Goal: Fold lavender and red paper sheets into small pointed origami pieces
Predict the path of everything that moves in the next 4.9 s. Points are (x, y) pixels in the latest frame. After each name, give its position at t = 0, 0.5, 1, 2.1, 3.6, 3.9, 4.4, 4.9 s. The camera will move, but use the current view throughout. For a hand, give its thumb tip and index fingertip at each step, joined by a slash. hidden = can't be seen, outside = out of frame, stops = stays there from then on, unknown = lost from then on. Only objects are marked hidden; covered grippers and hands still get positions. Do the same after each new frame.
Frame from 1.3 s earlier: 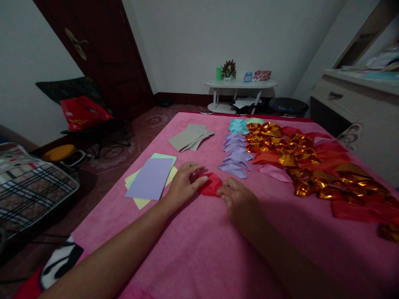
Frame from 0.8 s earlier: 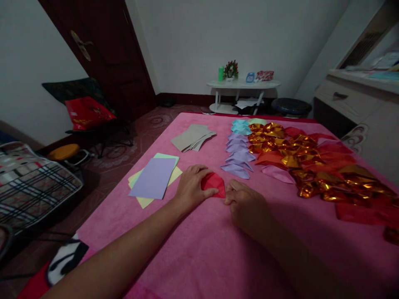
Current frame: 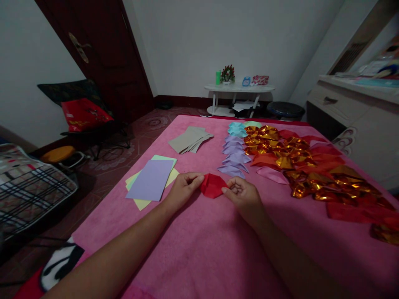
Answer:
left hand: (205, 177)/(208, 184) (208, 182)/(207, 180) (206, 184)/(208, 181) (209, 188)/(208, 180) (208, 188)/(211, 186) (209, 188)/(212, 188) (208, 190)/(214, 190) (209, 191)/(214, 191)
right hand: (222, 188)/(227, 191) (227, 183)/(228, 180) (228, 182)/(226, 181) (225, 186)/(225, 182) (223, 187)/(222, 185) stops

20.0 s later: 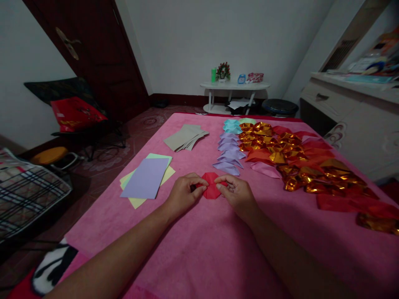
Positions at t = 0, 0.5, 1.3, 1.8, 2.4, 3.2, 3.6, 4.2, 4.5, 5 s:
red origami paper: (211, 185) (211, 185) (211, 185) (212, 185) (210, 183) (211, 186) (214, 192) (211, 191) (210, 194) (211, 194)
left hand: (204, 188)/(210, 188) (204, 187)/(209, 187) (204, 188)/(209, 187) (204, 187)/(209, 187) (201, 182)/(205, 182) (201, 181)/(206, 181) (206, 187)/(209, 188) (201, 187)/(206, 185) (199, 192)/(202, 192) (197, 200)/(206, 198)
right hand: (218, 186)/(215, 183) (219, 185)/(215, 183) (218, 186)/(215, 183) (219, 185)/(215, 183) (218, 183)/(217, 176) (219, 181)/(219, 179) (219, 182)/(225, 192) (218, 183)/(219, 183) (220, 189)/(219, 190) (231, 199)/(222, 199)

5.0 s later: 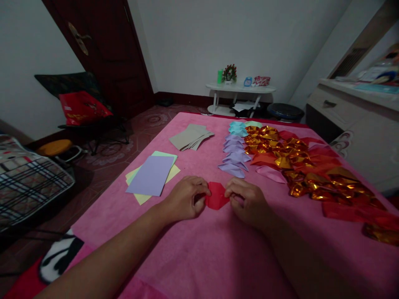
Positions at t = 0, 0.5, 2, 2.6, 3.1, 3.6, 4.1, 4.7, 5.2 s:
red origami paper: (216, 195) (217, 194) (217, 187) (216, 188) (215, 193) (214, 190) (217, 184) (219, 186) (216, 185)
left hand: (202, 199)/(211, 198) (206, 199)/(211, 197) (210, 183)/(207, 194) (211, 183)/(206, 194) (213, 187)/(213, 195) (212, 182)/(208, 187) (216, 189)/(215, 181) (208, 188)/(217, 183) (206, 184)/(204, 184)
right hand: (237, 201)/(228, 200) (233, 206)/(224, 200) (223, 185)/(224, 196) (225, 188)/(220, 190) (222, 188)/(221, 196) (220, 185)/(223, 188) (227, 179)/(228, 185) (218, 189)/(219, 184) unknown

